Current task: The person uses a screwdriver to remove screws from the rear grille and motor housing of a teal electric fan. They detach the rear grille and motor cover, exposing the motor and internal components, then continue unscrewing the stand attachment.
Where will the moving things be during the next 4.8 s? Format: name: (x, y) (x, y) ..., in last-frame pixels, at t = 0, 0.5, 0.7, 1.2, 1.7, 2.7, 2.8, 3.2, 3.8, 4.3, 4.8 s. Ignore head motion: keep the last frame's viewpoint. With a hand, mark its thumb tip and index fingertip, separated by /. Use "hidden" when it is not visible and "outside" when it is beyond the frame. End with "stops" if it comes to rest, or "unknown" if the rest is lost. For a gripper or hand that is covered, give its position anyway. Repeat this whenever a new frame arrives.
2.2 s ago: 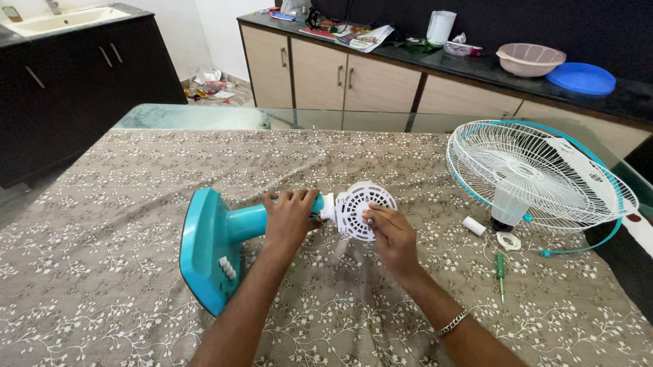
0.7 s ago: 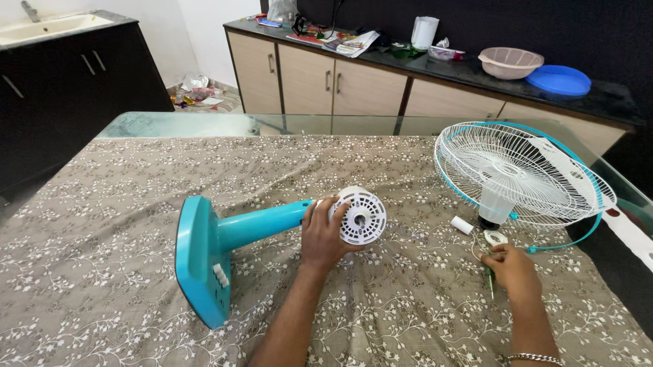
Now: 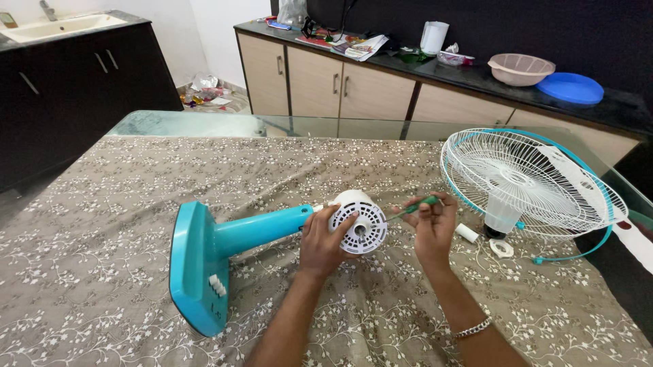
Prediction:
green-handled screwdriver: (414, 207) (392, 229) (396, 228) (396, 230) (390, 231) (382, 231) stops
left hand: (362, 254)/(355, 215) (358, 254)/(354, 212) (357, 253)/(356, 213) (358, 251)/(356, 215) (359, 253)/(352, 216) (362, 253)/(340, 213) stops
right hand: (423, 205)/(429, 194) (386, 235)/(389, 223) (388, 232)/(394, 222) (391, 236)/(410, 224) (384, 236)/(402, 226) (377, 247)/(381, 241) (375, 244)/(378, 241) (373, 250)/(381, 243) (379, 241)/(382, 234) (370, 252)/(381, 244) (374, 245)/(384, 240)

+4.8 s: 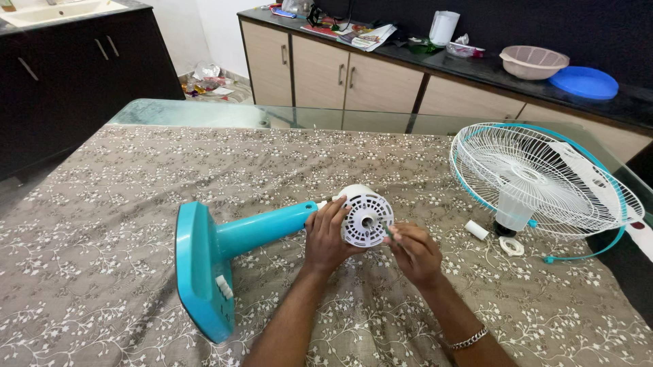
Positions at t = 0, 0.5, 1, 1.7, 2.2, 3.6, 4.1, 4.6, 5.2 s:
green-handled screwdriver: (389, 231) (391, 227) (394, 231) (395, 225) (392, 225) (389, 232) (439, 209) (446, 228) (449, 201)
right hand: (383, 242)/(393, 238) (393, 241)/(393, 233) (382, 245)/(388, 239) (378, 230)/(387, 221) (383, 229)/(387, 221) (387, 227)/(389, 218) (429, 203)/(431, 200) (437, 234)/(444, 240) (436, 199)/(434, 195)

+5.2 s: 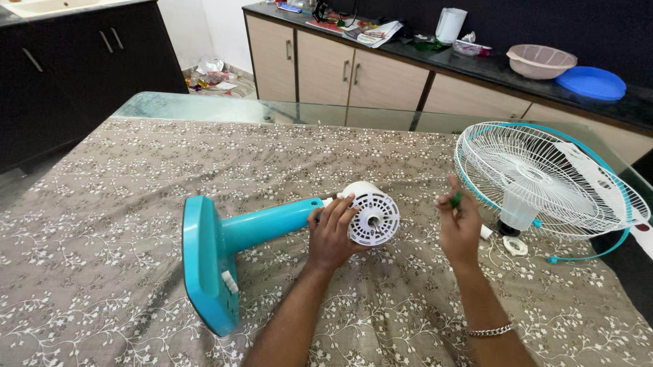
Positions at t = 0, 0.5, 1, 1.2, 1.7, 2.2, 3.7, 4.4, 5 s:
green-handled screwdriver: (454, 201) (410, 229) (395, 222) (394, 221) (381, 213) stops
right hand: (442, 198)/(440, 194) (402, 231)/(408, 220) (389, 225)/(395, 217) (387, 223)/(394, 214) (382, 222)/(380, 211) (375, 224)/(376, 215) (384, 222)/(388, 217) (378, 237)/(384, 223) (374, 229)/(375, 221)

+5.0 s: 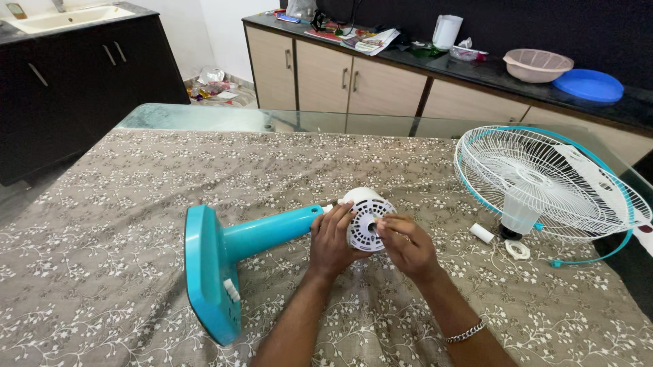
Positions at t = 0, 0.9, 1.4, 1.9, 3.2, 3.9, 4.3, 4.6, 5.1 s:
right hand: (374, 233)/(375, 225) (389, 236)/(387, 227) (379, 239)/(384, 232) (379, 232)/(382, 227) (386, 231)/(387, 224) (384, 229)/(387, 220) (385, 224)/(389, 213) (386, 223)/(392, 205) (372, 219)/(380, 212)

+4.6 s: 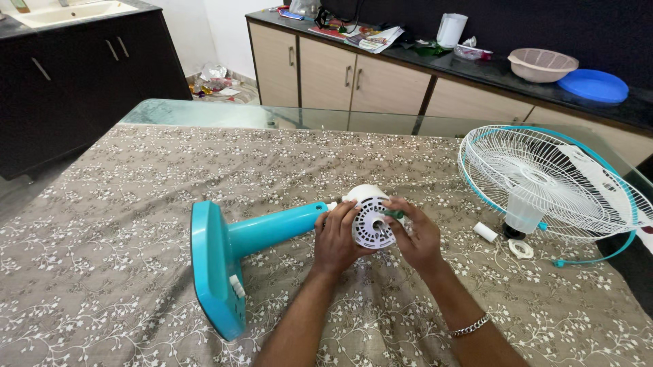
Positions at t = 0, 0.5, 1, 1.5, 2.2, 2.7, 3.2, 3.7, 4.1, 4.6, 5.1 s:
green-handled screwdriver: (393, 214) (390, 207) (379, 207) (378, 207) (444, 216) (454, 225) (427, 214) (400, 245) (403, 243) (390, 246) (387, 248)
right hand: (390, 221)/(396, 203) (376, 217)/(384, 210) (379, 214)/(379, 208) (381, 212)/(378, 206) (434, 224)/(444, 231) (441, 232)/(450, 234) (437, 210)/(428, 207) (396, 252)/(405, 240) (401, 250)/(411, 238) (382, 252)/(388, 241) (381, 260)/(379, 254)

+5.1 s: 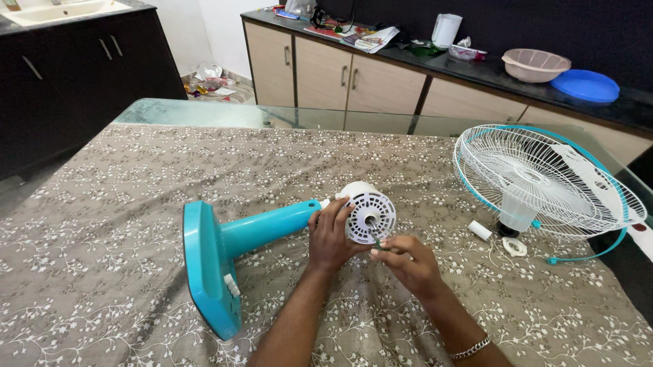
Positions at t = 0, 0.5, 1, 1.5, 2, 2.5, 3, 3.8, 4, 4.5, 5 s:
right hand: (375, 258)/(374, 252) (374, 258)/(371, 251) (379, 253)/(378, 245) (376, 254)/(375, 246) (379, 249)/(380, 241) (375, 253)/(372, 246) (370, 262)/(375, 252) (379, 260)/(376, 252) (373, 258)/(371, 253) (371, 259)/(373, 250) (378, 249)/(390, 236)

